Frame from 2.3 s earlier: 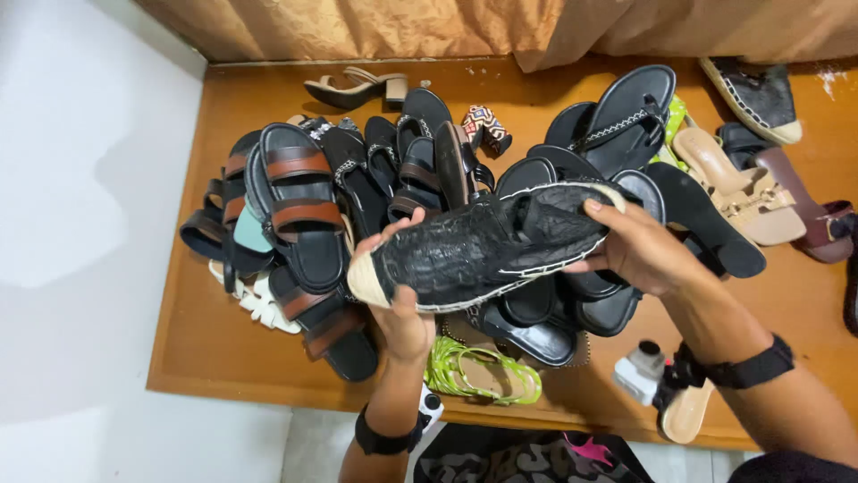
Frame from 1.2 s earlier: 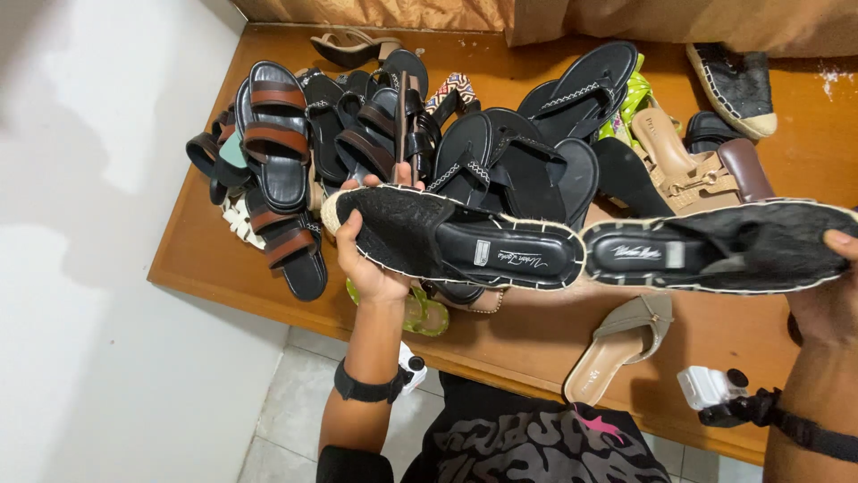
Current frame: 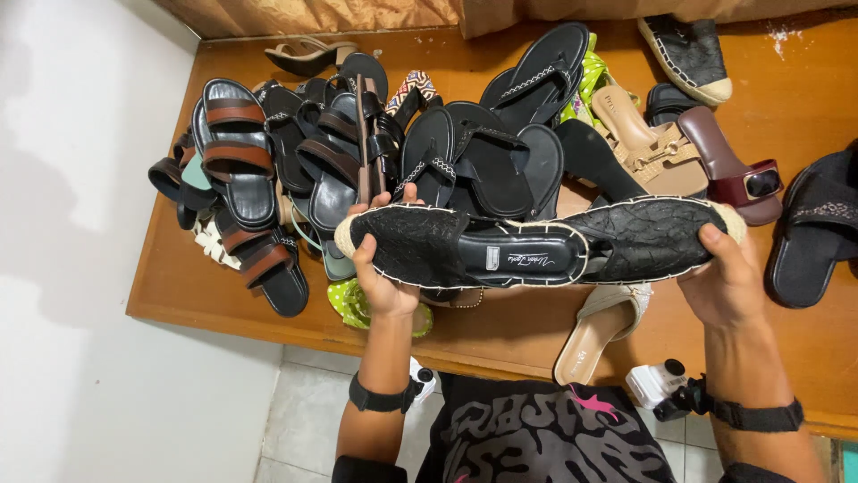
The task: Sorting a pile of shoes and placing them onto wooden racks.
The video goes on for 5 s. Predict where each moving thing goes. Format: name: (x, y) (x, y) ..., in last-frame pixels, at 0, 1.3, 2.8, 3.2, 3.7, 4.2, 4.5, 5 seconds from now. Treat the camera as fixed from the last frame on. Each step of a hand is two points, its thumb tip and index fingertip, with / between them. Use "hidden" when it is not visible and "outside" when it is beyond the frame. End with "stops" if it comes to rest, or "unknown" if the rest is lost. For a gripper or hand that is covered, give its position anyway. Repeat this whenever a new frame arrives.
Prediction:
black lace espadrille mule: (459, 248) (438, 239) (483, 244) (478, 248) (436, 246) (445, 243) (465, 216) (492, 124)
black lace espadrille mule: (643, 241) (653, 256) (592, 261) (577, 257) (540, 242) (543, 255) (561, 254) (561, 213)
left hand: (371, 235)/(363, 204) (350, 229)/(347, 204) (387, 222)/(432, 201) (394, 227)/(430, 210) (351, 235)/(390, 218) (366, 220)/(405, 203) (403, 198)/(452, 169) (508, 177)/(515, 159)
right hand: (707, 229)/(687, 211) (749, 256)/(720, 235) (670, 256)/(628, 238) (658, 231)/(613, 214) (694, 186)/(636, 158) (587, 230)/(555, 226) (600, 247)/(574, 231) (620, 221)/(606, 182)

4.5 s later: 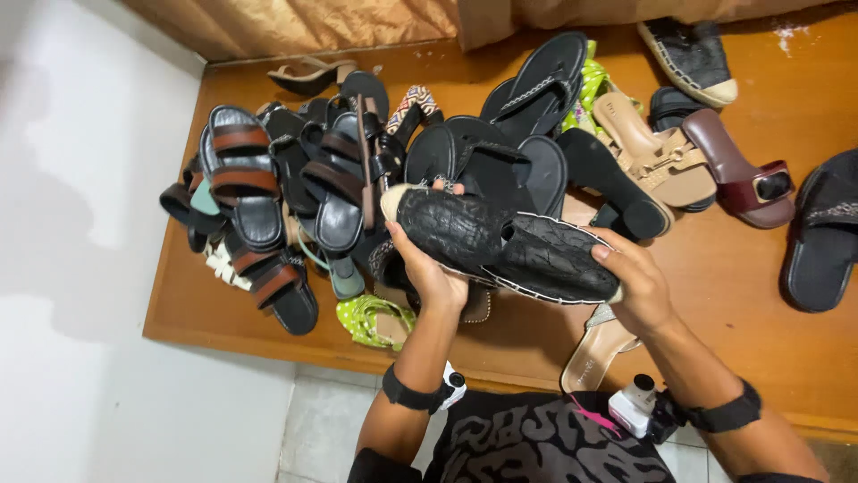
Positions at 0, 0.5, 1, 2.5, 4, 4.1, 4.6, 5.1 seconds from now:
black lace espadrille mule: (456, 231) (474, 136) (473, 140) (454, 187) outside outside outside outside
black lace espadrille mule: (556, 262) (552, 221) (530, 226) (484, 284) outside outside outside outside
black espadrille mule with cream toe: (688, 60) (688, 60) (668, 3) (774, 122) (683, 188) stops
left hand: (391, 219)/(439, 185) (495, 189)/(502, 169) (493, 193)/(487, 171) (451, 238)/(458, 223) outside outside outside outside
right hand: (596, 252)/(569, 237) (611, 225)/(595, 186) (710, 29)/(703, 29) (793, 153)/(817, 168) outside outside outside outside

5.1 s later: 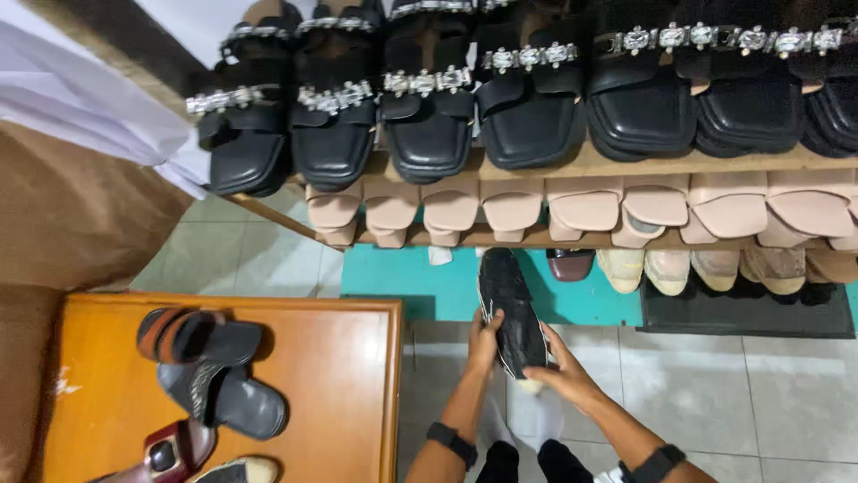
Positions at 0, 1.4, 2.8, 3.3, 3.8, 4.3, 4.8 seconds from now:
black lace espadrille mule: (505, 284) (510, 241) hidden hidden hidden hidden hidden
black lace espadrille mule: (523, 347) (512, 250) hidden hidden hidden hidden hidden
left hand: (500, 312)/(495, 301) (496, 240)/(492, 233) outside outside outside outside outside
right hand: (526, 375)/(541, 324) (502, 264)/(524, 239) (398, 478)/(388, 465) outside outside outside outside

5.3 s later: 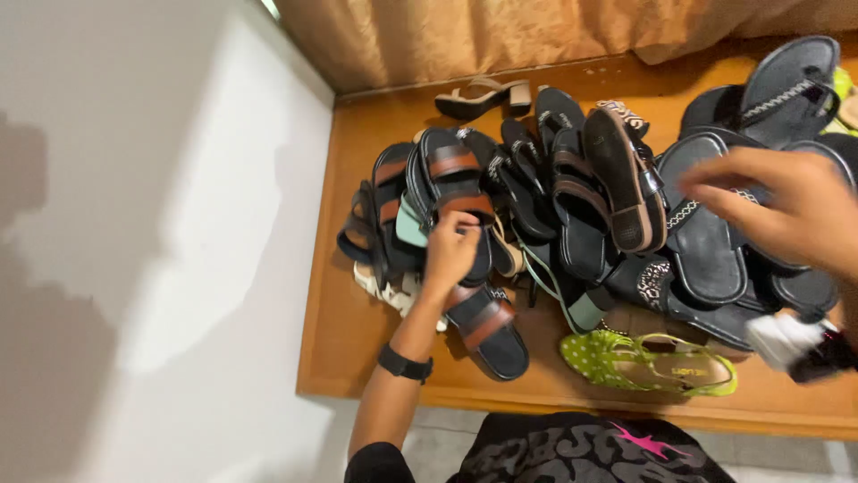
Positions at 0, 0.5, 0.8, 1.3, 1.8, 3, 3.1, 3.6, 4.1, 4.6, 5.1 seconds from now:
black flip-flop with white-stitched strap: (526, 158) (526, 158) (526, 158) (482, 180) (457, 178) (590, 233) (576, 213) (505, 222) (507, 224) (494, 231) (551, 234)
black flip-flop with white-stitched strap: (507, 185) (453, 177) (448, 177) (456, 189) (411, 183) (466, 267) (468, 262) (471, 273) (464, 263) (461, 257) (516, 251)
left hand: (476, 229)/(473, 219) (498, 206)/(451, 195) (498, 204)/(455, 191) (493, 212)/(444, 194) (442, 213)/(391, 184) (462, 284)/(449, 233) (463, 281)/(450, 232) (473, 273)/(454, 228) (465, 281)/(461, 228) (482, 247)/(482, 230) (553, 256)/(553, 233)
right hand: (702, 194)/(691, 176) (526, 200)/(518, 193) (527, 203)/(523, 193) (547, 202)/(542, 194) (568, 198)/(558, 190) (692, 219)/(676, 199) (673, 229)/(649, 203) (555, 282)/(545, 246) (553, 267)/(544, 266) (529, 287)/(543, 282) (587, 313)/(597, 288)

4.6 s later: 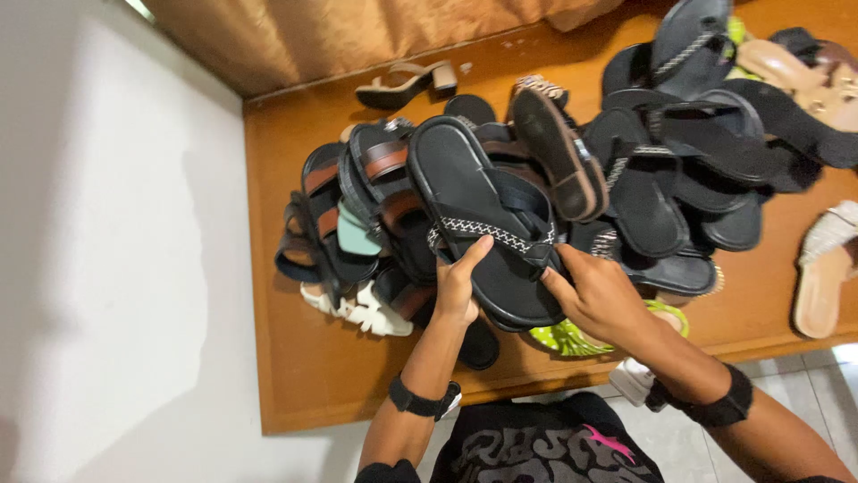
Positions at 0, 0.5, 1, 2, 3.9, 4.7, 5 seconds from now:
black flip-flop with white-stitched strap: (485, 221) (564, 215) outside outside hidden hidden hidden
black flip-flop with white-stitched strap: (463, 255) (525, 239) (808, 409) outside hidden hidden hidden
left hand: (487, 242)/(482, 225) (561, 237)/(554, 213) outside outside unknown
right hand: (545, 273)/(556, 264) (605, 285)/(608, 258) outside outside unknown

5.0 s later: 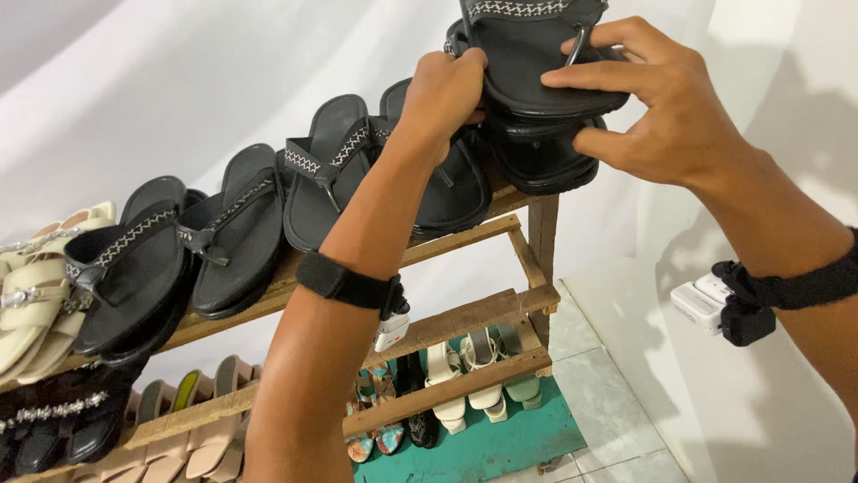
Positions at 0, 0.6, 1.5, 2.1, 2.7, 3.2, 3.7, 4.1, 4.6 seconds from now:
black flip-flop with white-stitched strap: (543, 40) (542, 54) (532, 98) hidden hidden hidden hidden hidden hidden
left hand: (478, 56)/(489, 85) (492, 68)/(457, 106) unknown
right hand: (584, 126)/(552, 80) (589, 135)/(554, 90) (584, 155)/(611, 88) unknown

